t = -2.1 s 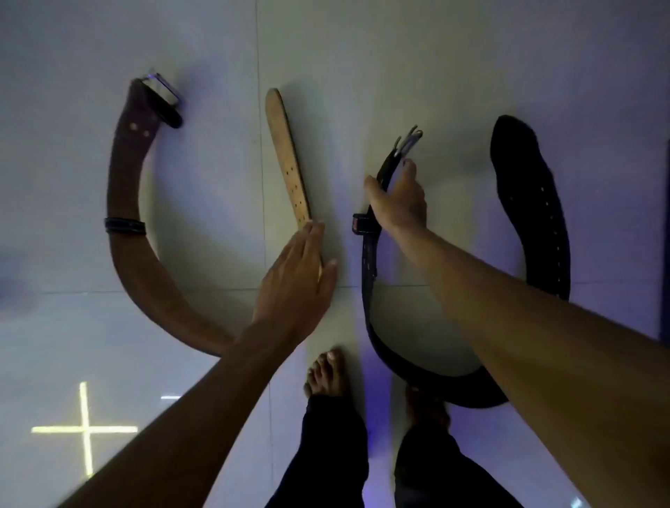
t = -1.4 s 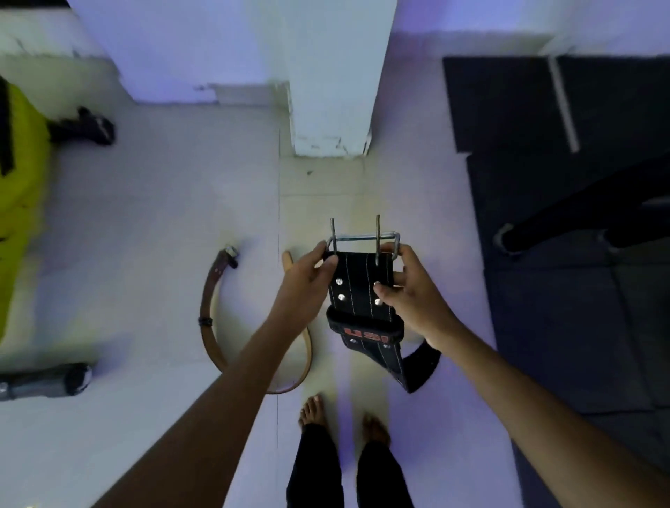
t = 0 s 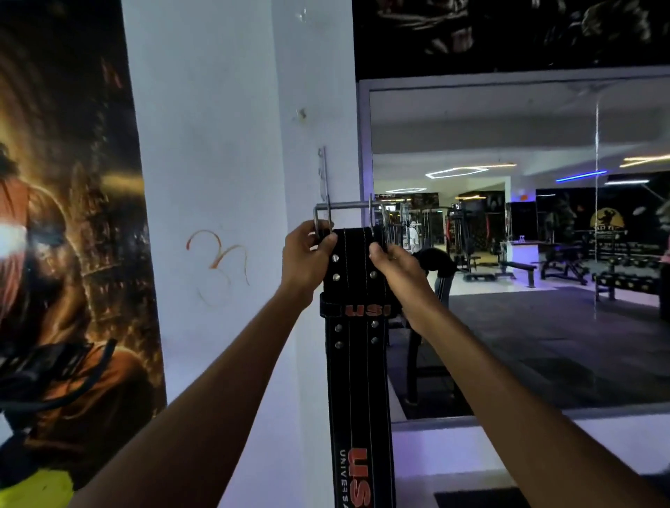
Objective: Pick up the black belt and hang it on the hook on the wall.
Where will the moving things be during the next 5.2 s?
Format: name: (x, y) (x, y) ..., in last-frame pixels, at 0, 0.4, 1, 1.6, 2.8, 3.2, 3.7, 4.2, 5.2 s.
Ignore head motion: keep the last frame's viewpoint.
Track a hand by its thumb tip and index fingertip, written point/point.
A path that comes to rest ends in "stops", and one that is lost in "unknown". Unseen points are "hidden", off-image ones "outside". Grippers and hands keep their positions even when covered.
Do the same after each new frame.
black USI weightlifting belt: (358, 388) (346, 361) (342, 363) (339, 368) (355, 383) (360, 374) (357, 380) (372, 392) (337, 301)
left hand: (331, 238)/(334, 230) (326, 202)/(328, 195) (311, 198)/(313, 193) (310, 208)/(312, 204) (331, 330)/(336, 324) (340, 378)/(345, 387) (351, 429)/(351, 426) (347, 256)/(333, 229) (318, 217)/(317, 212)
right hand: (374, 246)/(367, 245) (363, 270)/(367, 260) (344, 413)/(348, 404) (349, 432)/(349, 412) (356, 224)/(356, 222) (375, 217)/(376, 213) (372, 225)/(373, 222) (380, 245)/(393, 243) (337, 217)/(337, 212)

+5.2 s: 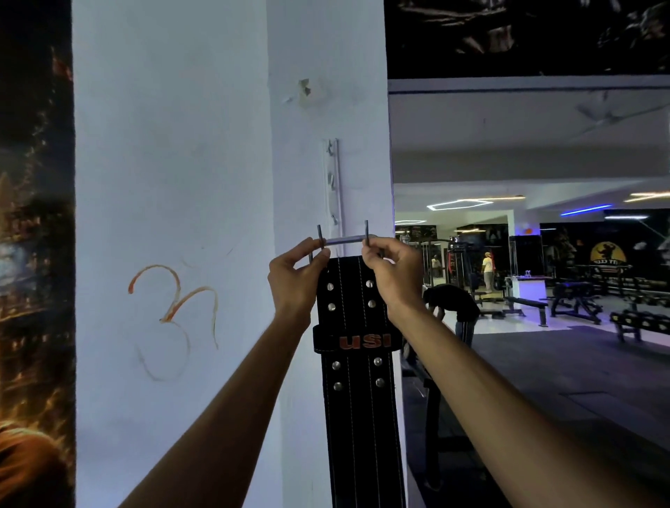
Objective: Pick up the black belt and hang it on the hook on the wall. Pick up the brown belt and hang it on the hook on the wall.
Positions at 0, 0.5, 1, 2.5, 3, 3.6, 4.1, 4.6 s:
black USI weightlifting belt: (361, 408) (339, 342) (344, 344) hidden hidden hidden hidden hidden
left hand: (329, 250)/(327, 239) (326, 259)/(306, 247) (328, 269)/(324, 265) unknown
right hand: (364, 249)/(364, 240) (353, 259)/(366, 241) (352, 270)/(355, 270) unknown

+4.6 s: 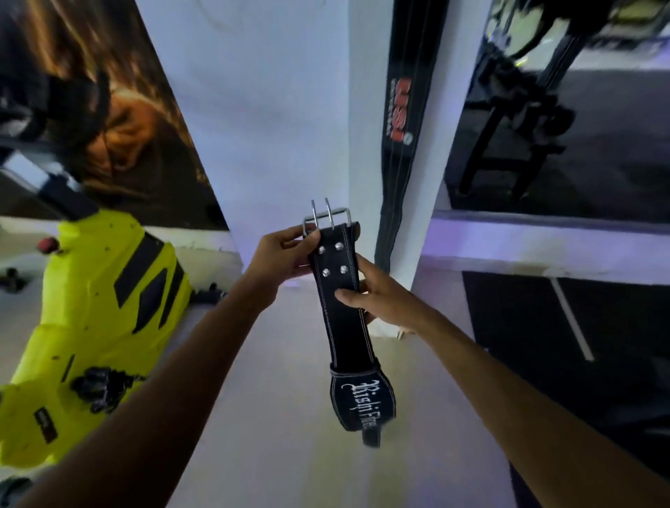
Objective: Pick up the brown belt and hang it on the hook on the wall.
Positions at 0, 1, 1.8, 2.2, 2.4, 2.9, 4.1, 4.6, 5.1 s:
brown and black Rishi Fitness belt: (353, 356) outside outside (423, 7) outside outside (454, 57) outside outside
left hand: (317, 236)/(321, 231) outside outside outside outside outside (414, 132)/(418, 129) outside outside
right hand: (336, 294)/(331, 260) outside outside (404, 157)/(410, 155) outside outside outside outside outside

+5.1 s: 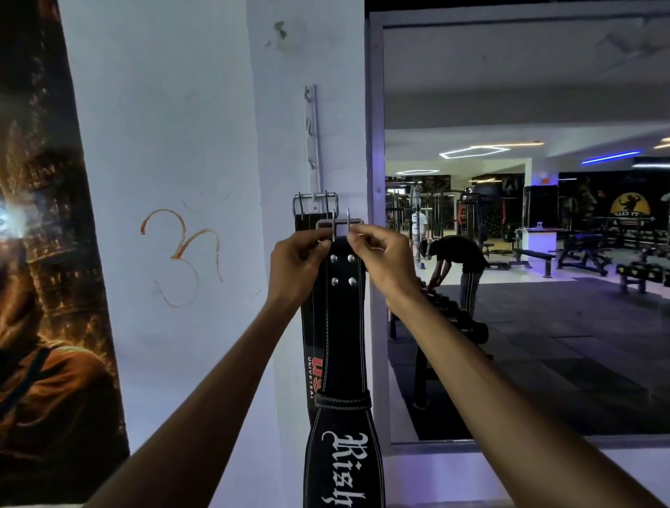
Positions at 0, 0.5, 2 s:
brown and black Rishi Fitness belt: (343, 403) (342, 329) (320, 251)
left hand: (324, 242)/(328, 228) (313, 205)/(320, 195) (302, 135)/(301, 133)
right hand: (350, 236)/(351, 227) (329, 194)/(331, 194) (308, 135)/(315, 132)

